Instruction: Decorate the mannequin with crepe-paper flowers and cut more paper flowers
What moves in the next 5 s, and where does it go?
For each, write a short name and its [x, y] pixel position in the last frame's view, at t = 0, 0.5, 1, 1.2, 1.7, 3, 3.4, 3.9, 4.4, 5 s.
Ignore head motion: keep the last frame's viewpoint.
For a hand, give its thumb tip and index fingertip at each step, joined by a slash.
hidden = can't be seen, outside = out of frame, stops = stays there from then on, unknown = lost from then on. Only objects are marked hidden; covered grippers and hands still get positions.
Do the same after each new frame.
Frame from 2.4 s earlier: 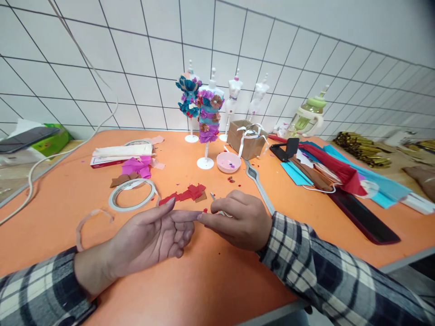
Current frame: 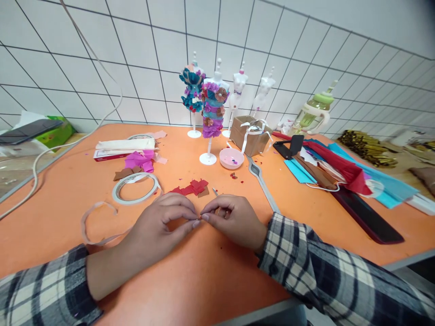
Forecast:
small metal scissors: [216, 193] [224, 204] [222, 192] [215, 203] [205, 231] [206, 234] stops
tiny red crepe-paper flower: [200, 217] [188, 201] [182, 199] [183, 201] [189, 209] [194, 217] stops
left hand: [200, 220]/[202, 226] [189, 206]/[186, 207] [183, 201]/[181, 201] [184, 202]/[181, 202] [187, 211]/[187, 214] [196, 220]/[192, 221] [194, 220]/[192, 222] [195, 221]/[193, 223] [195, 222]/[193, 224] [193, 223]/[191, 222]
right hand: [205, 215]/[202, 215] [240, 209]/[234, 207] [227, 202]/[224, 198] [213, 221]/[216, 209] [197, 266]/[208, 236] [192, 268]/[208, 244] [193, 267]/[211, 245] [192, 265]/[211, 245] [194, 264]/[211, 245] [196, 269]/[210, 250]

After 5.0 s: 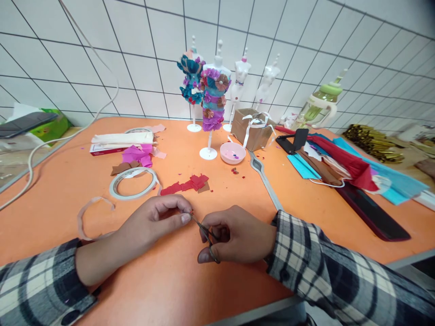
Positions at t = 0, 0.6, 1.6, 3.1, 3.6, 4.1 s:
small metal scissors: [207, 232] [207, 232] [206, 236] [207, 234] [218, 199] [230, 191]
tiny red crepe-paper flower: [192, 216] [192, 216] [194, 220] [194, 218] [193, 206] [194, 198]
left hand: [192, 219]/[190, 218] [191, 220]/[189, 221] [192, 222]/[187, 228] [193, 220]/[187, 226] [196, 209]/[195, 210] [189, 204]/[195, 204]
right hand: [195, 266]/[210, 247] [197, 263]/[207, 247] [194, 271]/[212, 252] [199, 262]/[208, 252] [211, 218]/[220, 205] [227, 203]/[227, 185]

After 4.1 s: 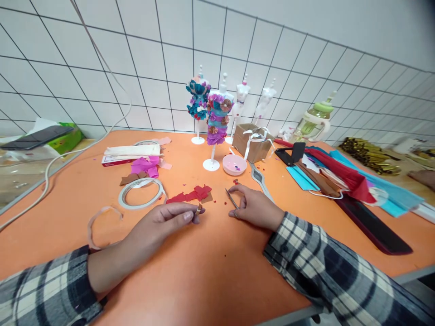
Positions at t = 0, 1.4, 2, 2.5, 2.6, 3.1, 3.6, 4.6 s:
tiny red crepe-paper flower: [200, 208] [205, 238] [206, 225] [206, 230] [206, 232] [206, 231] [207, 228] [206, 228]
left hand: [195, 214]/[200, 214] [207, 238]/[204, 241] [202, 223]/[206, 229] [205, 229]/[204, 229] [205, 230]/[204, 224] [203, 229]/[205, 235] [200, 223]/[203, 227] [202, 226]/[203, 233]
right hand: [230, 214]/[230, 195] [208, 237]/[208, 237] [210, 228]/[209, 226] [208, 234]/[209, 233] [209, 235]/[210, 234] [209, 236]/[210, 236] [209, 232]/[210, 230] [209, 232]/[211, 230]

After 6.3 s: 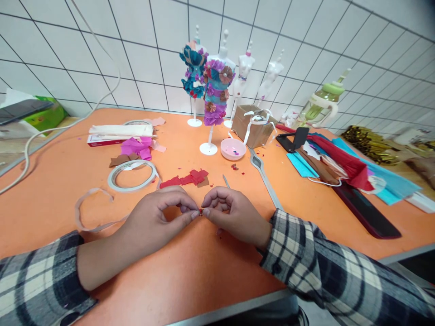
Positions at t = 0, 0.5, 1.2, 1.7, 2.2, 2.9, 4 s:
tiny red crepe-paper flower: [201, 212] [202, 214] [202, 217] [202, 214] [200, 212] [200, 212] [201, 202]
left hand: [197, 209]/[197, 216] [196, 209]/[197, 216] [199, 211]/[199, 219] [198, 209]/[199, 217] [196, 207]/[195, 216] [196, 208]/[197, 213] [197, 204]/[198, 206]

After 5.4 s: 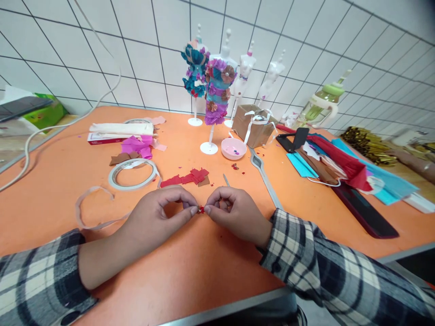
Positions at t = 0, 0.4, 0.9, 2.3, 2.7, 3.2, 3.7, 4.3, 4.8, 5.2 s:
left hand: [196, 206]/[196, 212] [196, 209]/[197, 215] [197, 210]/[197, 217] [198, 204]/[198, 204] [197, 202]/[195, 203] [200, 207]/[197, 199] [203, 208]/[201, 207] [200, 212]/[198, 218] [200, 209]/[201, 207] [201, 210]/[201, 211]

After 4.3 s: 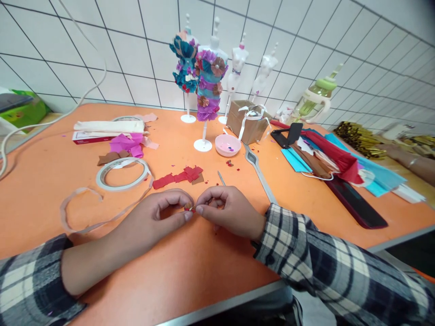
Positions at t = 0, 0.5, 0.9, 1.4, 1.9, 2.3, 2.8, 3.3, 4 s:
tiny red crepe-paper flower: [190, 208] [193, 202] [193, 206] [189, 204] [192, 204] [192, 204] [191, 203] [234, 160] [243, 157]
left hand: [192, 211]/[191, 217] [193, 207]/[193, 205] [194, 209]/[194, 209] [194, 209]/[191, 212] [198, 210]/[194, 211] [196, 210]/[193, 212] [196, 210]/[193, 211] [195, 214]/[197, 215] [185, 215]/[190, 218]
right hand: [195, 211]/[198, 212] [198, 206]/[201, 207] [199, 210]/[201, 209] [201, 205]/[198, 202] [199, 210]/[200, 210] [200, 206]/[200, 206] [196, 207]/[199, 205] [235, 161]/[233, 162] [241, 162]/[242, 163]

